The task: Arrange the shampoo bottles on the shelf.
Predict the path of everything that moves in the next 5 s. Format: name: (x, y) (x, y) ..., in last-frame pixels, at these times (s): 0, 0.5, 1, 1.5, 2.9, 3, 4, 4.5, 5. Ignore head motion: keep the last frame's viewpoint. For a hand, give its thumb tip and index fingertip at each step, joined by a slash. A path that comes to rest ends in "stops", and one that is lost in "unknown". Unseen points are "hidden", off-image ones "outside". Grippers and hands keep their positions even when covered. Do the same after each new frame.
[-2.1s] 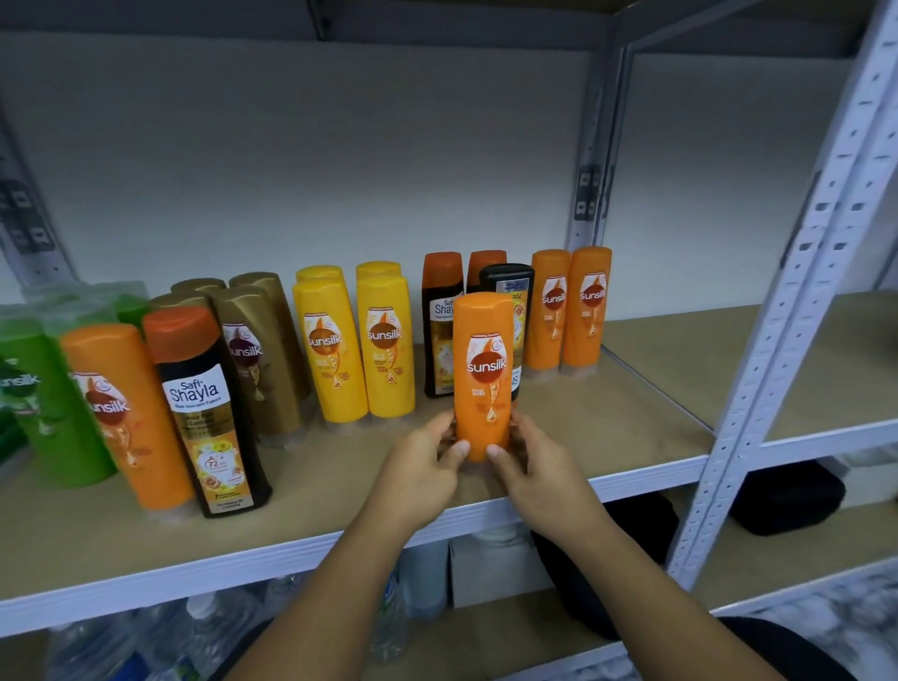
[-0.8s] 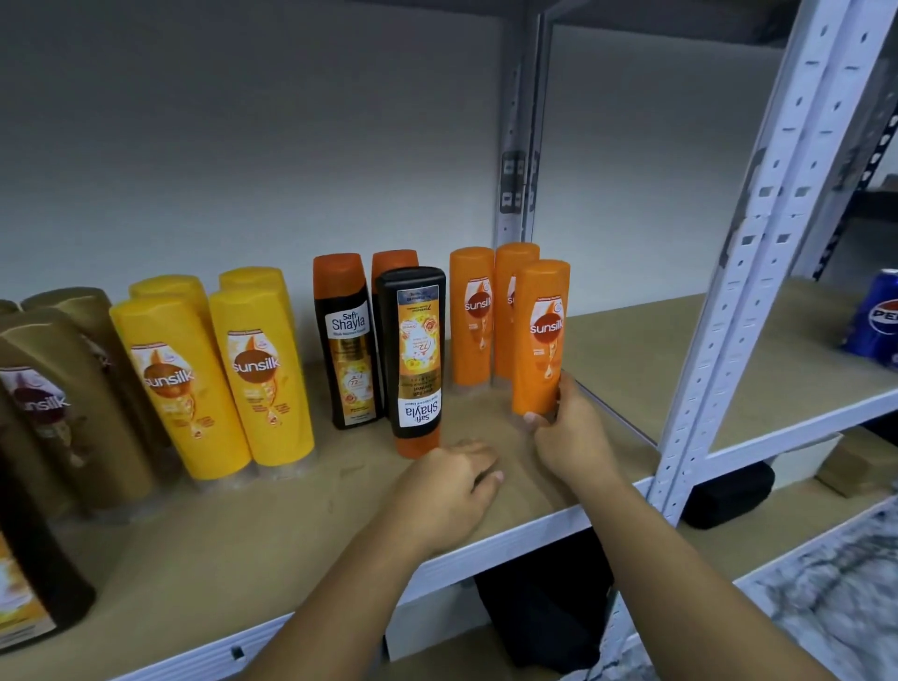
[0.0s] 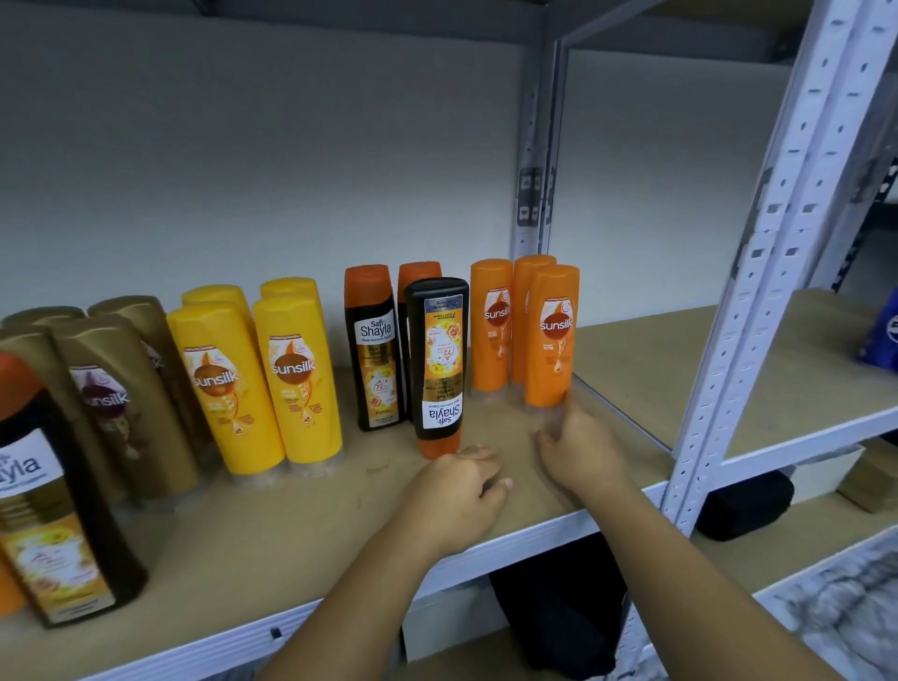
orange Sunsilk bottle: (7, 593) (7, 593) (7, 593) (7, 593) outside outside (343, 435) (472, 401) (502, 371)
left hand: (506, 479)/(496, 469) (421, 525)/(407, 485) (282, 588)/(266, 541) outside/(38, 672) outside outside (348, 531)/(325, 470) (463, 506)/(458, 498) (460, 490)/(448, 467)
right hand: (537, 431)/(554, 416) (442, 506)/(459, 494) (309, 556)/(321, 528) (139, 621)/(168, 584) (107, 619)/(137, 564) (109, 616)/(139, 567) (353, 492)/(355, 459) (459, 473)/(477, 429) (489, 434)/(526, 392)

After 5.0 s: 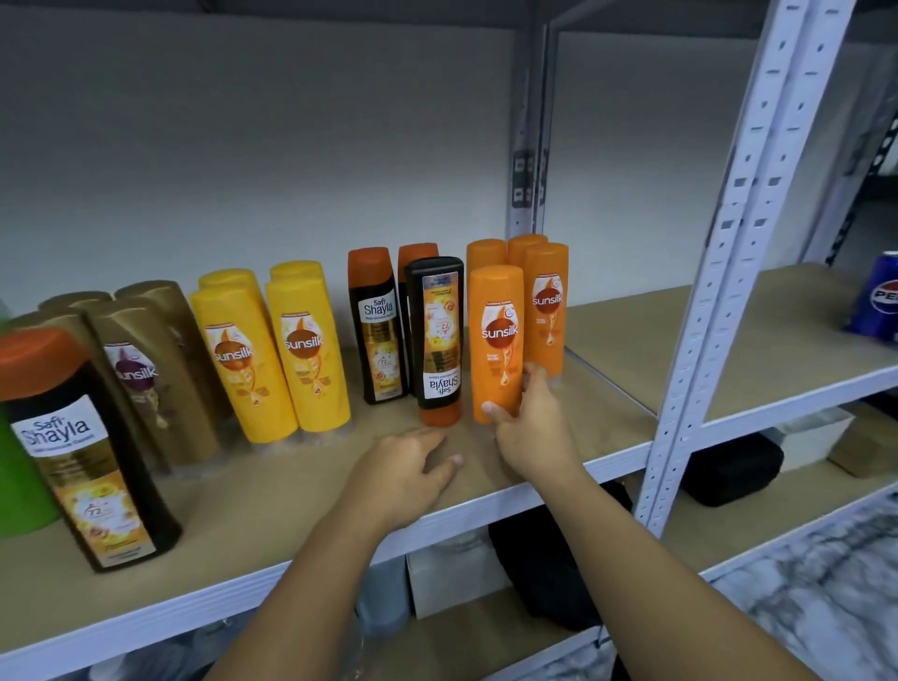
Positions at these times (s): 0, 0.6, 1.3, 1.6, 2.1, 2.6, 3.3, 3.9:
orange Sunsilk bottle: (497, 344) (501, 324) stops
left hand: (459, 451)/(449, 433) (444, 441)/(436, 433) (460, 456)/(448, 459) (468, 455)/(457, 456) (468, 453)/(465, 448) (465, 455)/(459, 456) (443, 471)/(439, 464) (312, 520)/(311, 512)
right hand: (485, 401)/(519, 362) (490, 373)/(523, 347) (523, 371)/(553, 352) (528, 365)/(557, 346) (525, 371)/(536, 359) (486, 402)/(487, 385) (453, 441)/(467, 444) (334, 505)/(338, 480)

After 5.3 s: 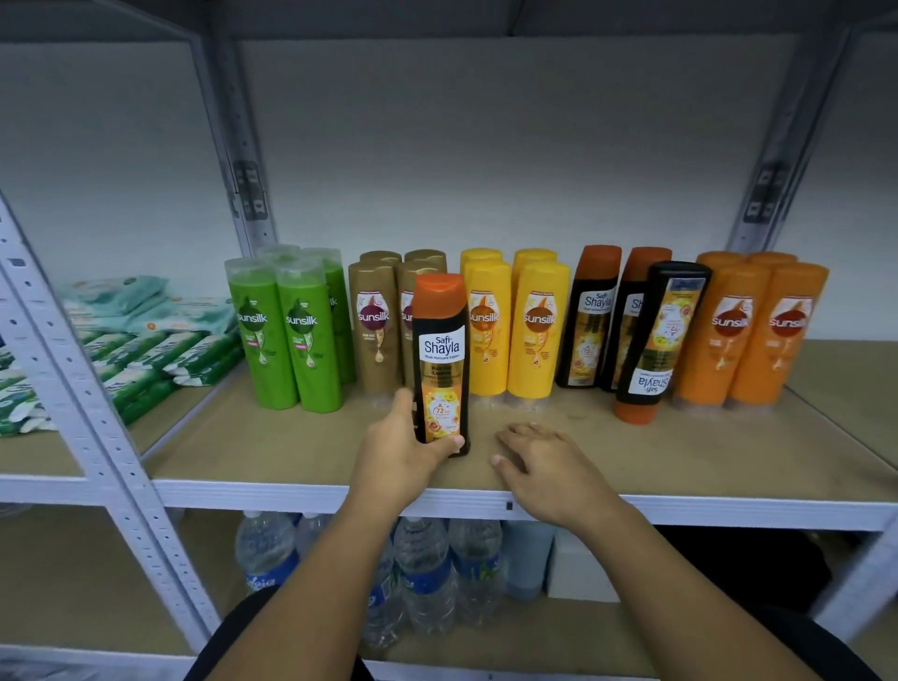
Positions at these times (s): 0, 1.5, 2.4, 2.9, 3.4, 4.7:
black Safi Shayla bottle with orange cap: (442, 365) (606, 336) stops
black Safi Shayla bottle with orange cap: (661, 343) (661, 341) (687, 364) (754, 389) (752, 435) (677, 371)
left hand: (464, 438)/(433, 410) (609, 392)/(580, 388) (578, 425)/(568, 412) (564, 437)/(550, 416) (568, 435)/(555, 418) (616, 414)/(596, 379)
right hand: (499, 451)/(499, 428) (647, 408)/(681, 376) (651, 420)/(676, 401) (725, 451)/(742, 446) (750, 429)/(856, 423) (652, 424)/(677, 384)

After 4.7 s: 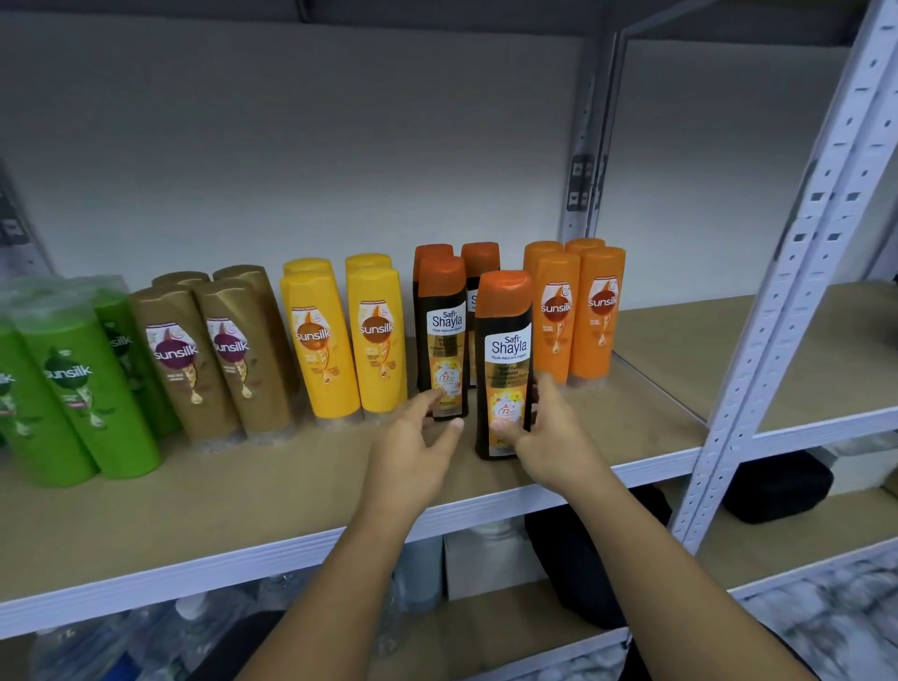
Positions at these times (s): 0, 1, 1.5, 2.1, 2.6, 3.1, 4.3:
black Safi Shayla bottle with orange cap: (505, 365) (495, 333) stops
left hand: (458, 417)/(439, 382) (460, 410)/(436, 375) (468, 414)/(463, 367) (468, 418)/(457, 369) (464, 462)/(441, 398) (463, 500)/(440, 467) (467, 443)/(447, 403)
right hand: (492, 420)/(511, 376) (487, 381)/(512, 342) (488, 392)/(506, 346) (488, 392)/(513, 351) (485, 438)/(492, 404) (493, 487)/(500, 491) (485, 419)/(493, 415)

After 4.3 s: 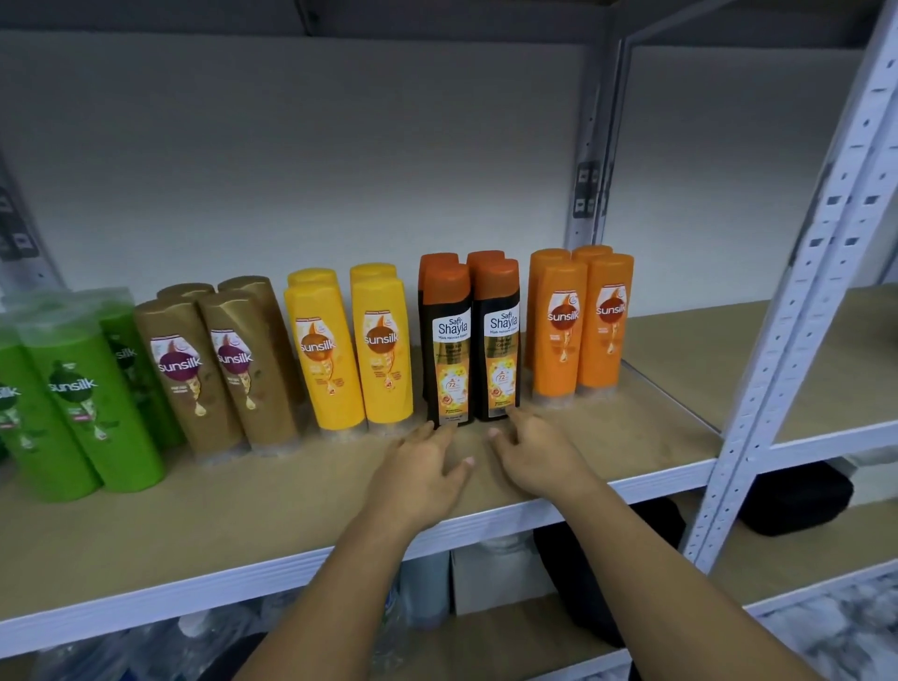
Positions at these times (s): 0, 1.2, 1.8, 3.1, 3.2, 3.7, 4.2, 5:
left hand: (473, 455)/(453, 414) (579, 426)/(567, 382) (540, 451)/(523, 428) (356, 468)/(338, 442) (357, 465)/(341, 439) (358, 461)/(342, 425) (312, 492)/(294, 490) (136, 377)/(131, 354)
right hand: (492, 430)/(500, 426) (593, 407)/(602, 403) (552, 438)/(557, 439) (367, 462)/(388, 455) (367, 459)/(388, 454) (364, 455)/(385, 450) (326, 483)/(348, 488) (219, 357)/(229, 323)

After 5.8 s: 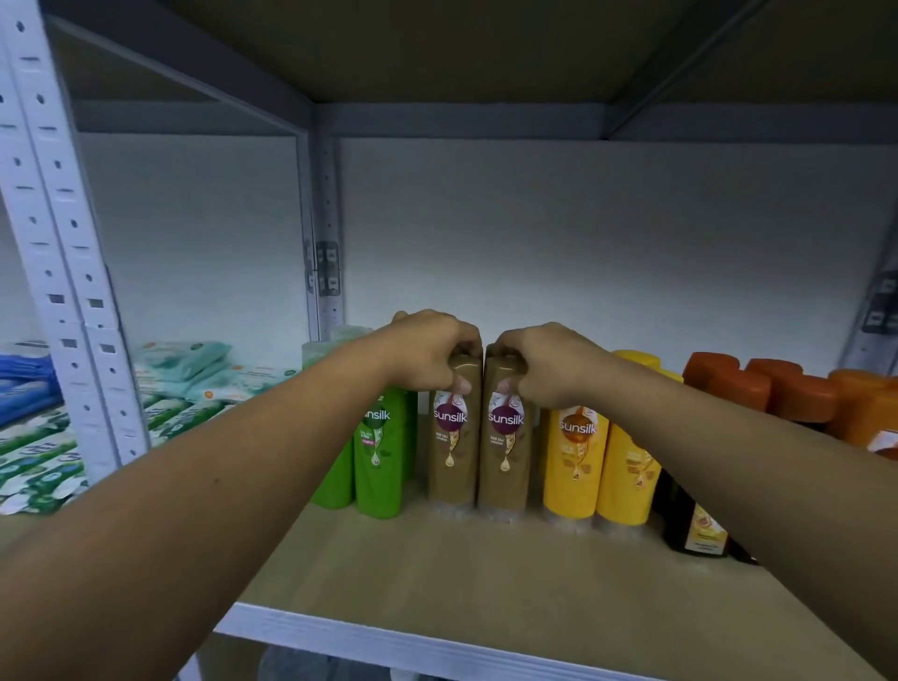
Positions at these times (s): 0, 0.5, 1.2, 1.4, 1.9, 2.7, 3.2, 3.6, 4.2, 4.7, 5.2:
green Sunsilk bottle: (331, 442) (331, 442) (322, 426) (323, 426) (330, 429) stops
green Sunsilk bottle: (414, 401) (414, 401) (414, 401) (414, 401) (414, 401) (395, 344) (396, 345) (396, 345) (396, 345) hidden hidden
left hand: (471, 385)/(477, 351) (447, 366)/(449, 334) (329, 383)/(348, 339) (330, 380)/(350, 341) (357, 317)/(363, 299) (348, 345)/(366, 333) (372, 324)/(383, 312) (480, 345)/(481, 333) (470, 348)/(473, 353) (474, 382)/(476, 358) (460, 380)/(469, 358)
right hand: (496, 386)/(493, 349) (471, 365)/(475, 331) (356, 377)/(363, 337) (366, 379)/(362, 341) (387, 317)/(382, 304) (385, 342)/(384, 339) (395, 322)/(394, 313) (504, 341)/(495, 330) (485, 353)/(477, 348) (497, 375)/(494, 353) (488, 381)/(485, 362)

